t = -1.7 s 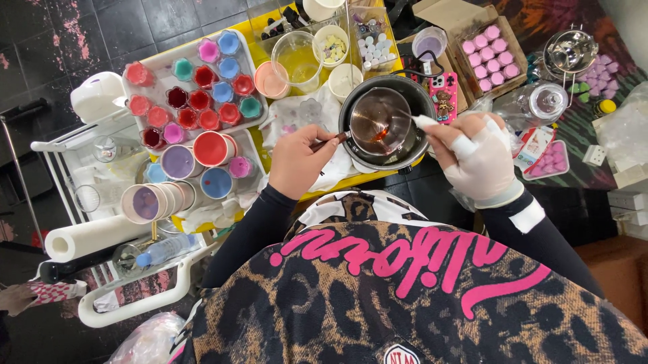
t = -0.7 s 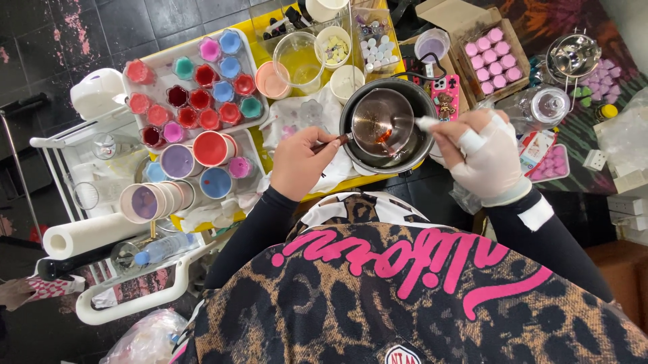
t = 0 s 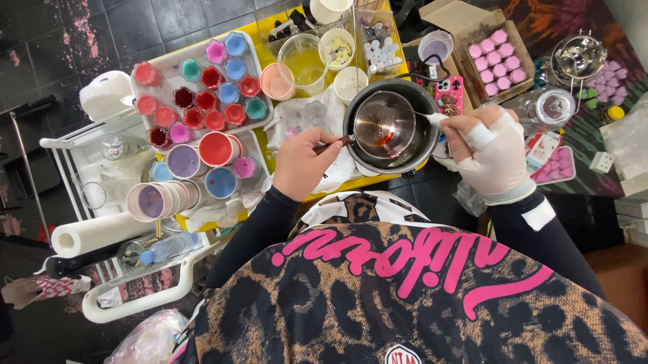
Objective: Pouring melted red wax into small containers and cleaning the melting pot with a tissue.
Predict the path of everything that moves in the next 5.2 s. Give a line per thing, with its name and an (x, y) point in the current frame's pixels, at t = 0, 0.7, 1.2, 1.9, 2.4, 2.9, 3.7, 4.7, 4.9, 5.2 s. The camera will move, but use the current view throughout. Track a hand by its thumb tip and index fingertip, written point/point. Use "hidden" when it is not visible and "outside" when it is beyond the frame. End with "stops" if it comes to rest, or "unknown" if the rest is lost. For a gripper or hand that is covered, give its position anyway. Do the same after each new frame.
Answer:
metal stirring spoon with white wrapped handle: (433, 119) (424, 115) (407, 129) (411, 113) (419, 131) (428, 112) (428, 129) (430, 129) (437, 122) (431, 127)
right hand: (445, 130)/(449, 125) (437, 124)/(438, 118) (426, 138)/(426, 130) (427, 124)/(430, 118) (437, 137)/(435, 129) (442, 124)/(443, 115) (442, 137)/(443, 129) (442, 143)/(443, 134) (448, 137)/(449, 129) (443, 140)/(443, 133)

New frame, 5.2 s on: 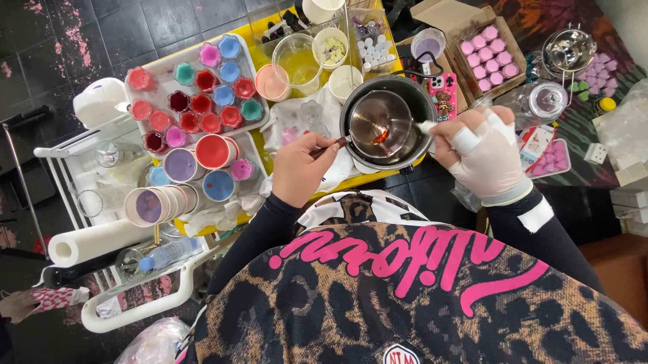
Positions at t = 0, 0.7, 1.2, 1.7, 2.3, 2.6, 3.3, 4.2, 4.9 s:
metal stirring spoon with white wrapped handle: (424, 126) (425, 133) (426, 120) (423, 135) (424, 120) (429, 119) (423, 116) (407, 120) (438, 110)
right hand: (436, 139)/(436, 132) (434, 144)/(438, 138) (437, 135)/(436, 124) (435, 145)/(434, 137) (437, 134)/(437, 127) (443, 132)/(443, 128) (434, 132)/(433, 123) (424, 139)/(417, 127) (459, 120)/(462, 117)

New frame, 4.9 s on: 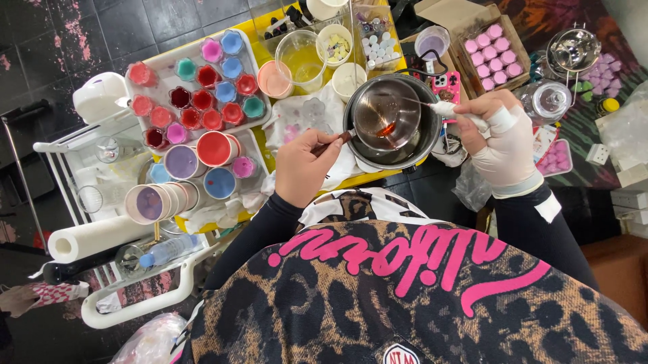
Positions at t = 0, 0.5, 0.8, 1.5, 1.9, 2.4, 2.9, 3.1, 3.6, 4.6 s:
small steel melting pot with wooden handle: (386, 115) (390, 105) (387, 109) (354, 155) (358, 153) (345, 130) (234, 85) (215, 81) (228, 78) (233, 80)
metal stirring spoon with white wrapped handle: (438, 107) (448, 105) (448, 112) (398, 152) (399, 162) (401, 141) (288, 90) (258, 81) (261, 86) (270, 91)
left hand: (337, 143)/(335, 142) (336, 138)/(334, 135) (329, 143)/(327, 140) (319, 183)/(318, 180) (325, 180)/(322, 176) (302, 176)/(301, 170) (198, 148)/(192, 133) (185, 136)/(179, 122) (204, 128)/(195, 114) (206, 132)/(203, 118)
right hand: (459, 118)/(462, 115) (468, 121)/(472, 112) (468, 128)/(471, 122) (412, 167)/(409, 158) (410, 171)/(409, 165) (418, 155)/(417, 144) (309, 105)/(302, 88) (277, 96)/(267, 80) (274, 97)/(266, 83) (282, 105)/(273, 90)

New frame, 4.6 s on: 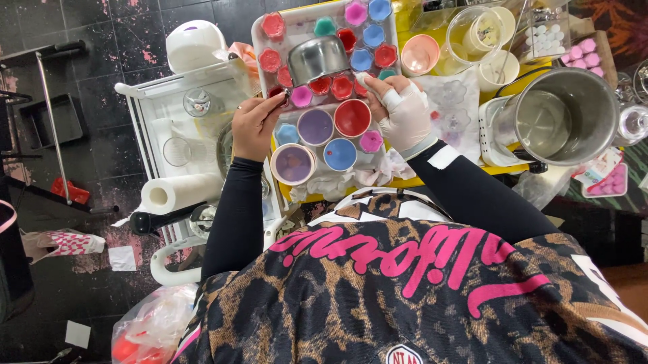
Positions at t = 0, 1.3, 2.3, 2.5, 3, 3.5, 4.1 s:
small steel melting pot with wooden handle: (318, 61) (320, 66) (320, 66) (319, 64) (319, 63) (283, 29) (453, 93)
metal stirring spoon with white wrapped handle: (360, 78) (355, 90) (355, 97) (357, 97) (355, 95) (416, 87) (596, 148)
left hand: (280, 109)/(280, 95) (283, 111)/(284, 98) (284, 111)/(285, 99) (284, 110)/(284, 98) (282, 110)/(283, 97) (253, 94)/(246, 74) (375, 140)/(380, 122)
right hand: (368, 95)/(366, 78) (366, 108)/(358, 92) (367, 111)/(358, 97) (368, 110)/(362, 96) (366, 107)/(363, 96) (443, 86)/(436, 85) outside/(632, 175)

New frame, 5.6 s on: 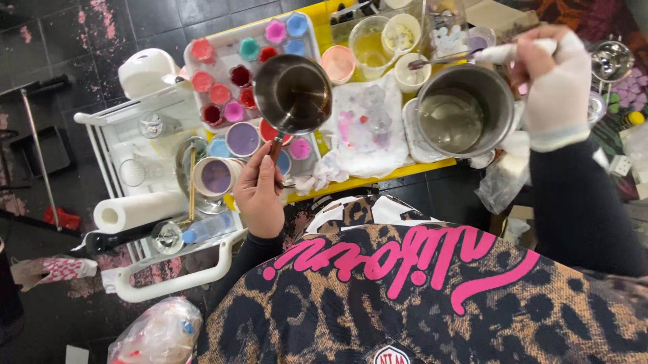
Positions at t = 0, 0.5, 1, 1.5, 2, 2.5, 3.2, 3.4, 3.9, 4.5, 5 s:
small steel melting pot with wooden handle: (293, 93) (287, 116) (292, 118) (292, 116) (284, 100) (270, 88) (233, 92) (236, 97) (232, 108) (221, 129) (236, 110)
metal stirring spoon with white wrapped handle: (486, 55) (420, 28) (403, 27) (392, 30) (364, 41) stops
crumpled white tissue with pink stains: (330, 170) (330, 170) (330, 170) (330, 170) (330, 170) (331, 164) (347, 165) (343, 157) (316, 159) stops
crumpled white tissue: (249, 198) (249, 198) (249, 198) (249, 198) (249, 198) (249, 198) (249, 198) (249, 198) (249, 198) (232, 183) (256, 186)
left hand: (264, 160)/(269, 145) (262, 177)/(265, 162) (264, 177)/(269, 163) (264, 178)/(267, 163) (258, 172)/(256, 148) (261, 169)/(260, 143) (229, 184)/(229, 154) (231, 187)/(231, 156) (224, 198)/(226, 167) (215, 215)/(213, 185) (226, 195)/(225, 166)
right hand: (525, 41)/(522, 46) (449, 17)/(450, 15) (418, 32)/(418, 19) (420, 34)/outside (445, 42)/(457, 35) (342, 181)/(335, 162) (375, 159)/(359, 151) (350, 177)/(347, 151) (333, 188)/(319, 175) (271, 194)/(272, 192) (327, 169)/(321, 161)

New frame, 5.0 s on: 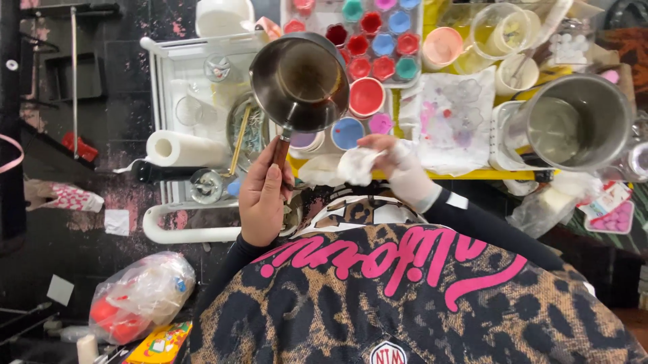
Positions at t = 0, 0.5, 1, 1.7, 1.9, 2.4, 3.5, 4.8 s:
small steel melting pot with wooden handle: (300, 82) (394, 70) (387, 82) (391, 90) (401, 92) (403, 98) (376, 83) (404, 98)
crumpled white tissue: (357, 165) (458, 130) (464, 134) hidden hidden hidden (393, 93) hidden
left hand: (274, 168)/(275, 138) (344, 147)/(346, 116) (362, 155)/(365, 131) (361, 156)/(358, 130) (365, 158)/(365, 131) (366, 161)/(368, 136) (350, 142)/(349, 120) (365, 156)/(367, 132)
right hand: (373, 161)/(369, 151) (469, 149)/(471, 133) (471, 144)/(474, 137) (395, 126)/(394, 98) (398, 124)/(391, 100) (389, 130)/(392, 127) (420, 140)/(400, 104) (384, 132)/(377, 119)

